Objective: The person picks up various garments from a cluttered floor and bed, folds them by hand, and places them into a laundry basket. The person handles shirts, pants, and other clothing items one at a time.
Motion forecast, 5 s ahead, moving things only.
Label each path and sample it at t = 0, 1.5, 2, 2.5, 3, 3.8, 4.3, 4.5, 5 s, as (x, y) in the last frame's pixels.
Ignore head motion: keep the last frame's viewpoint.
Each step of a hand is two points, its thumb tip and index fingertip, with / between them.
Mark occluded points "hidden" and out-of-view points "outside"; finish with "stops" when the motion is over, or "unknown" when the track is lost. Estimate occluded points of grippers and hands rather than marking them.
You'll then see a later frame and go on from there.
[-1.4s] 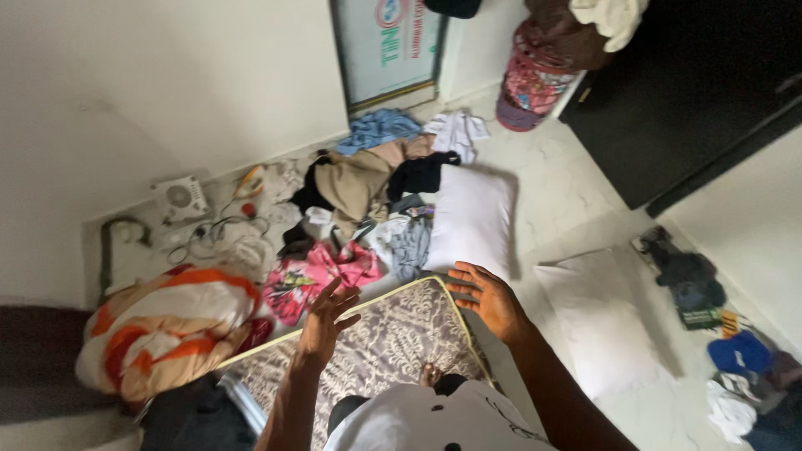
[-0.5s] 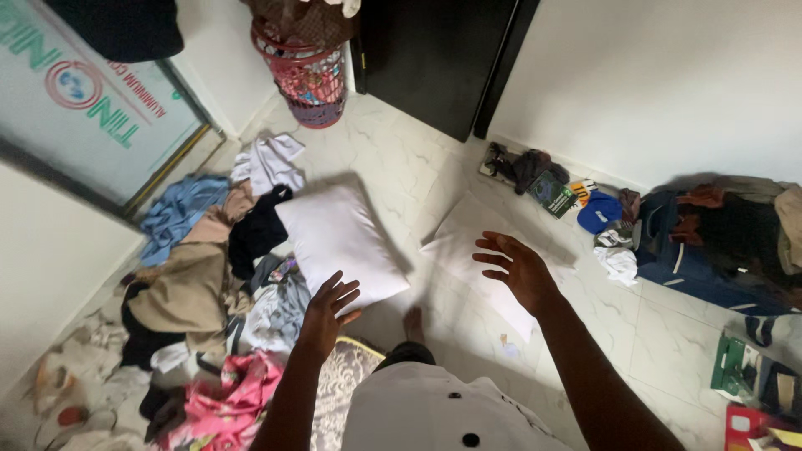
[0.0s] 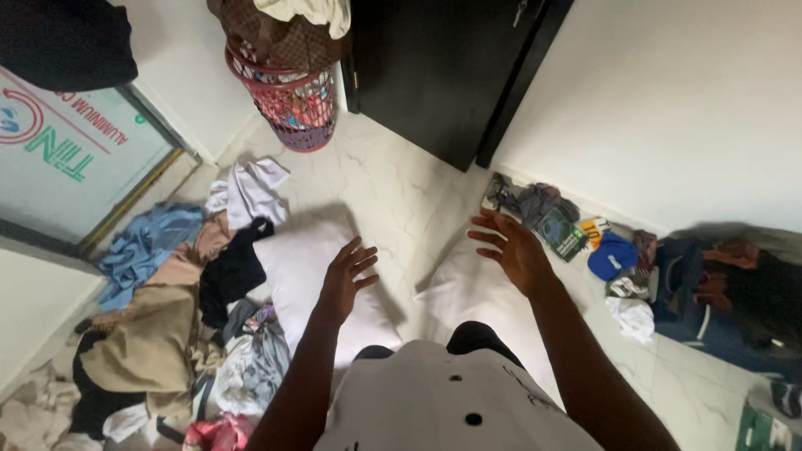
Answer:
cream sweatshirt: (307, 13) (307, 13) (325, 15) outside outside (235, 64) (183, 153) (190, 206) (231, 301)
left hand: (354, 256)/(359, 241) (301, 40)/(303, 40) (267, 13)/(268, 15) (318, 1)/(282, 1) outside (217, 7)/(198, 16) (168, 143)/(163, 170) (215, 221)/(209, 241) (281, 311)/(279, 324)
right hand: (502, 222)/(484, 216) outside/(379, 9) (332, 10)/outside outside outside (244, 27)/(247, 55) (146, 91)/(143, 116) (123, 138)/(117, 162) (150, 285)/(143, 306)

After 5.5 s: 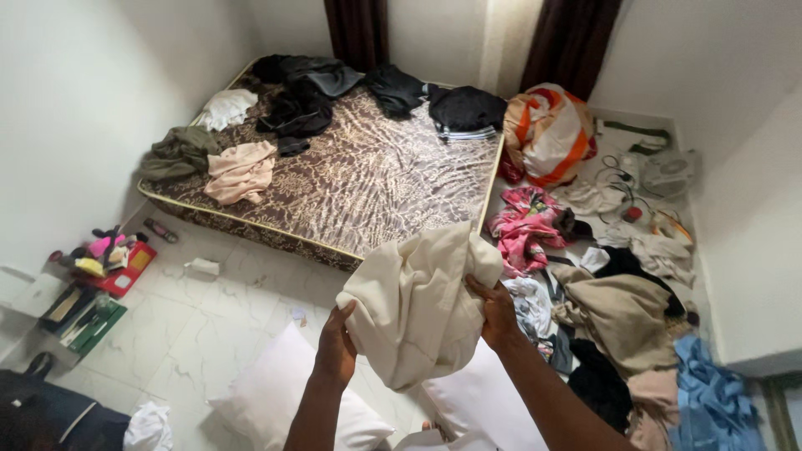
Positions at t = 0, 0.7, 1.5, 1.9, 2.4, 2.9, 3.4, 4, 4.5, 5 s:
cream sweatshirt: (417, 303) (354, 190) (332, 76) (323, 34) (315, 4) outside outside outside (252, 41) (252, 41)
left hand: (350, 304)/(358, 293) (301, 186)/(308, 185) (298, 63)/(306, 68) (291, 18)/(299, 25) outside/(292, 1) outside outside outside outside/(228, 3) outside/(208, 7)
right hand: (467, 279)/(464, 269) (390, 167)/(388, 164) (363, 64)/(363, 65) (352, 27)/(353, 29) outside/(338, 2) outside outside outside outside outside

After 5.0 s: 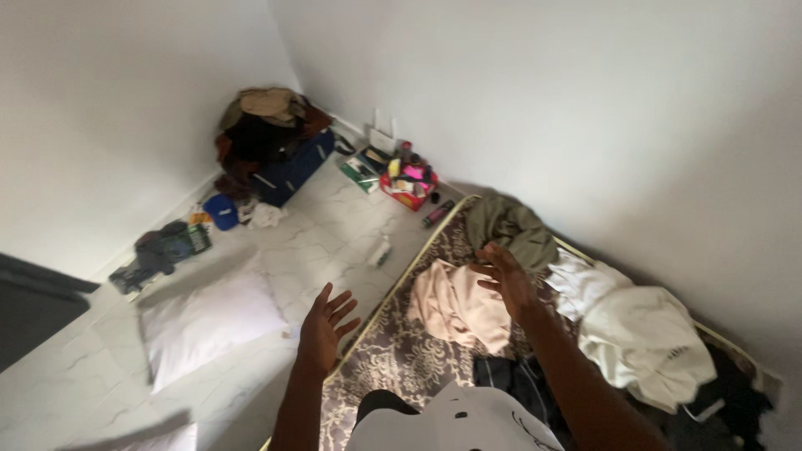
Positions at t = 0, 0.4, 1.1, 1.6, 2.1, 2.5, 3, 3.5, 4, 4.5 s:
tan garment: (269, 104) (269, 104) (269, 104) (269, 104) (269, 104) (269, 104) (269, 104) (269, 104) (269, 104) (273, 80)
left hand: (323, 296)/(330, 286) (221, 260)/(239, 254) (162, 195)/(182, 196) (154, 149)/(173, 156) (132, 76)/(152, 85) (120, 48)/(136, 57) (114, 29)/(127, 38) (104, 0)/(117, 11) outside outside/(128, 17)
right hand: (495, 253)/(488, 246) (373, 220)/(376, 218) (300, 132)/(308, 138) (275, 89)/(286, 101) (239, 52)/(250, 65) (216, 24)/(229, 41) outside/(192, 15) outside/(199, 16) (225, 45)/(236, 48) (237, 62)/(245, 63)

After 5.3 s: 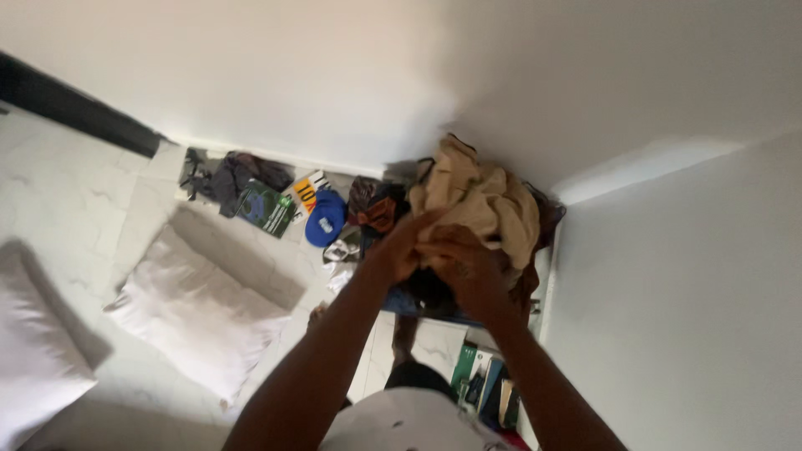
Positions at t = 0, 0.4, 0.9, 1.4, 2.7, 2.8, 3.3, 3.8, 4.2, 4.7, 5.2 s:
tan garment: (476, 200) (423, 202) (335, 254) (181, 351) outside outside outside outside outside outside outside
left hand: (432, 210)/(442, 213) (388, 243)/(391, 211) (205, 444)/(198, 345) outside outside outside outside outside unknown
right hand: (431, 257)/(425, 239) (456, 251)/(449, 237) (302, 280)/(280, 281) (16, 421)/(3, 439) outside outside outside outside unknown

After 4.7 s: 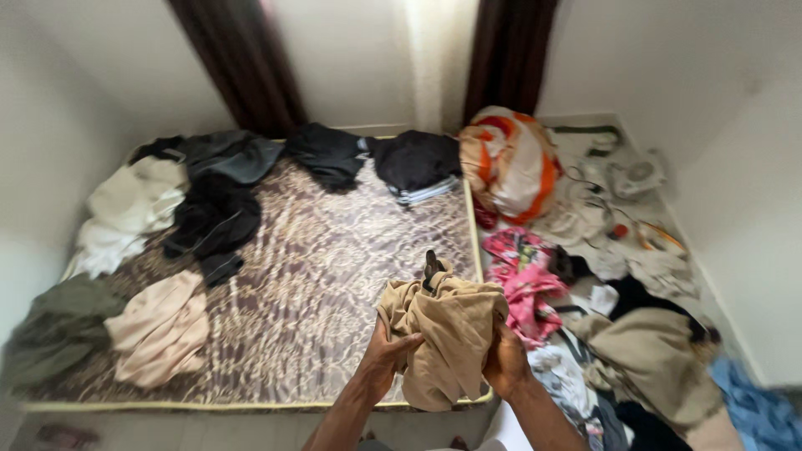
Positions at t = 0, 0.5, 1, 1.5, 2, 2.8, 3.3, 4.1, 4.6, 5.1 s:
tan garment: (441, 336) (375, 284) (359, 270) (447, 274) (542, 295) (642, 253) (665, 250) (743, 213) (789, 176) outside
left hand: (420, 337)/(403, 301) (341, 283)/(329, 263) (321, 259)/(314, 239) (426, 256)/(418, 228) (523, 266)/(515, 236) (619, 212)/(609, 200) (627, 217)/(607, 206) (736, 192)/(707, 187) (800, 159)/(778, 158) outside/(798, 92)
right hand: (493, 311)/(466, 304) (412, 252)/(392, 250) (398, 237)/(379, 236) (502, 258)/(481, 250) (621, 308)/(600, 295) (733, 272)/(711, 262) (751, 240)/(732, 235) outside/(787, 196) outside outside

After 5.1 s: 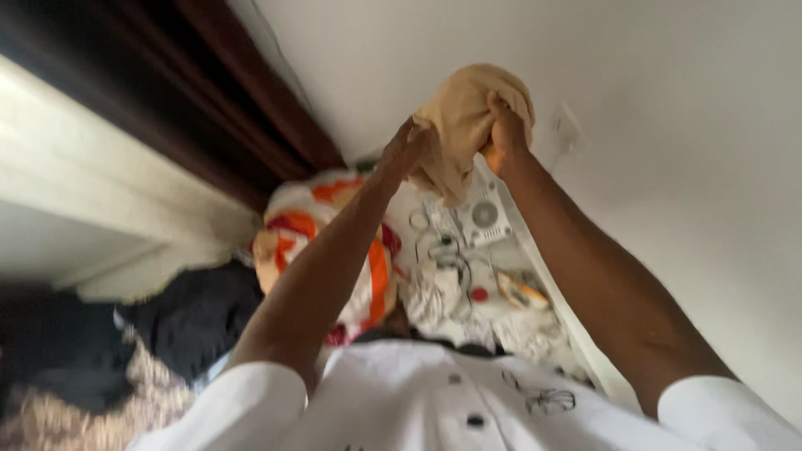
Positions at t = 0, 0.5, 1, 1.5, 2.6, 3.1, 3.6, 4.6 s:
tan garment: (466, 128) (405, 58) (405, 58) (405, 58) hidden hidden hidden hidden
left hand: (426, 122)/(416, 109) (375, 58)/(358, 54) (273, 25)/(260, 34) (178, 124)/(174, 136) outside outside outside unknown
right hand: (494, 94)/(480, 101) (488, 22)/(497, 23) outside outside outside outside outside outside

